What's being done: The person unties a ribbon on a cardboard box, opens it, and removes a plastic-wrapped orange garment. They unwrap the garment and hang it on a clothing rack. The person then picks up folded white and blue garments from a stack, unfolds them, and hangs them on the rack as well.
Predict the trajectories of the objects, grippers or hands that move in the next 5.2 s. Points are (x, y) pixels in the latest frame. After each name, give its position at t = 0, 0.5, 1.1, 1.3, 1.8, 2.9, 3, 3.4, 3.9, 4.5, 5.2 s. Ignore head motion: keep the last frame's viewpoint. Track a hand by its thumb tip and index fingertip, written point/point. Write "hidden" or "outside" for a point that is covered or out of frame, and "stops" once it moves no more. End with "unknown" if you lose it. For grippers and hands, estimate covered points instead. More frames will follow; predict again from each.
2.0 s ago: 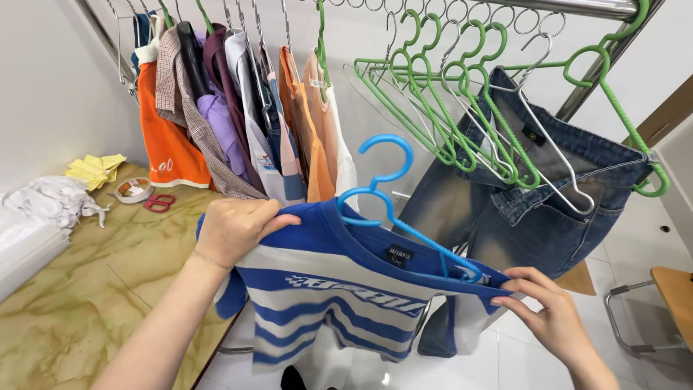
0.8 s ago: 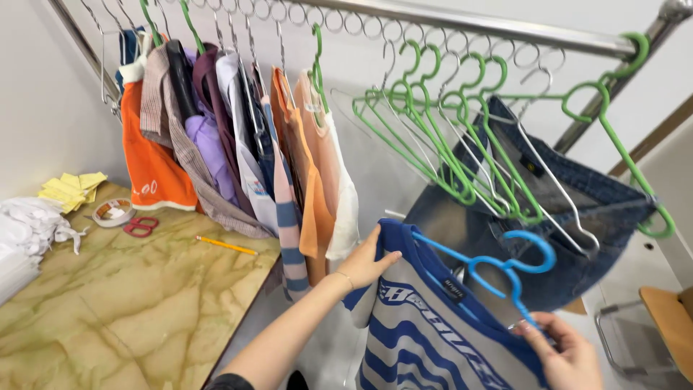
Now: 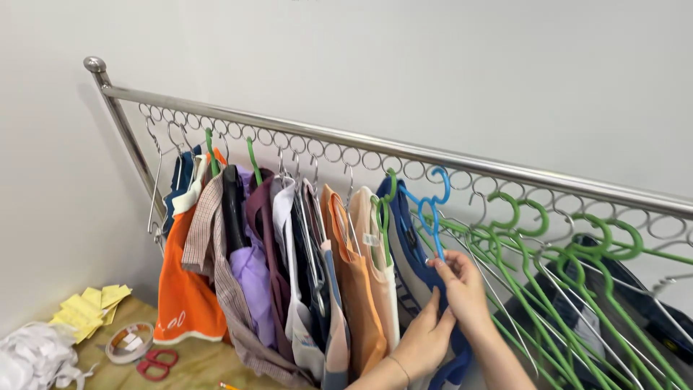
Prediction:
blue and white striped shirt: (420, 276) (425, 298) (450, 378) stops
left hand: (453, 308)/(436, 287) (464, 364)/(440, 336) outside outside unknown
right hand: (439, 261)/(437, 256) (452, 333)/(457, 303) outside outside outside outside outside outside outside outside outside

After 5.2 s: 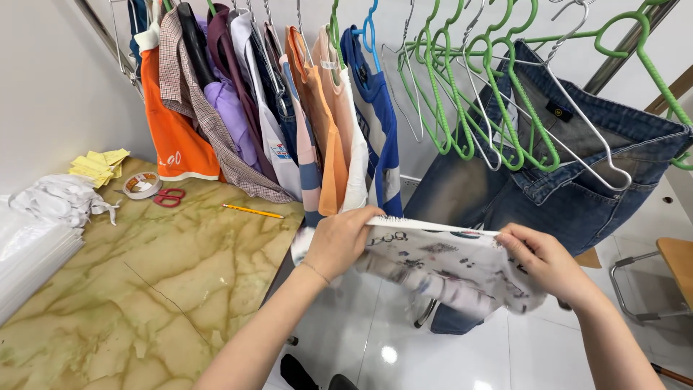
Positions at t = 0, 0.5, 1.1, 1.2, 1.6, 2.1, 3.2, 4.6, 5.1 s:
white printed top: (439, 260) (434, 260) (401, 220) (389, 230) (424, 301) (443, 292) (460, 317) (323, 170) (338, 195)
gray wire hanger: (405, 60) (405, 60) (405, 60) (405, 60) (405, 60) (405, 60) (405, 60) (409, 36) (444, 118)
left hand: (367, 225)/(381, 218) (452, 284)/(424, 245) (404, 178)/(418, 183) (381, 171)/(399, 174) (447, 279)/(437, 240) (459, 239)/(451, 227) (443, 240)/(442, 230) (320, 93)/(332, 91) (340, 127)/(356, 122)
right hand: (501, 238)/(506, 258) (443, 200)/(433, 209) (420, 291)/(416, 280) (426, 278)/(419, 274) (438, 230)/(445, 254) (451, 283)/(446, 282) (471, 273)/(464, 258) (420, 93)/(427, 104) (461, 179)/(460, 183)

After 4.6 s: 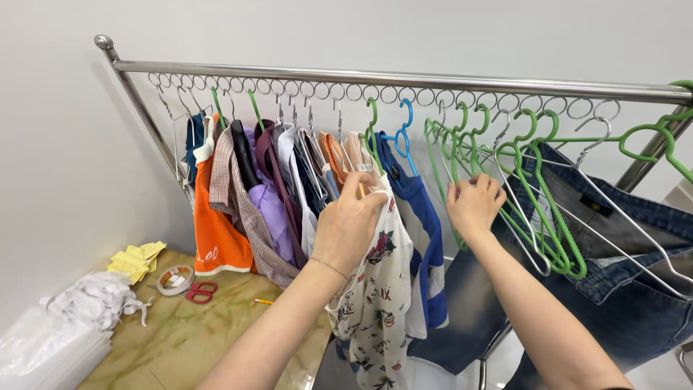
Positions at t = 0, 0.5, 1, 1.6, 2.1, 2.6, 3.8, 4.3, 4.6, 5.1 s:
white printed top: (379, 287) (393, 308) (421, 339) outside outside outside (435, 273) (427, 211) (426, 218) (429, 227)
gray wire hanger: (444, 146) (504, 237) (555, 347) (575, 378) (506, 350) (587, 387) (435, 201) (424, 143) (418, 142) (418, 142)
left hand: (370, 207)/(383, 206) (386, 233)/(401, 227) (399, 267)/(410, 263) (496, 330)/(503, 297) (418, 322)/(388, 317) (459, 342)/(444, 332) (432, 243)/(417, 237) (439, 227)/(425, 222) (442, 258)/(431, 242) (307, 354)/(303, 332)
right hand: (453, 188)/(460, 198) (519, 286)/(517, 290) outside/(561, 374) outside/(550, 372) outside (585, 387)/(578, 369) (444, 242)/(444, 246) (433, 164)/(433, 166) (439, 214)/(445, 195) (414, 299)/(414, 281)

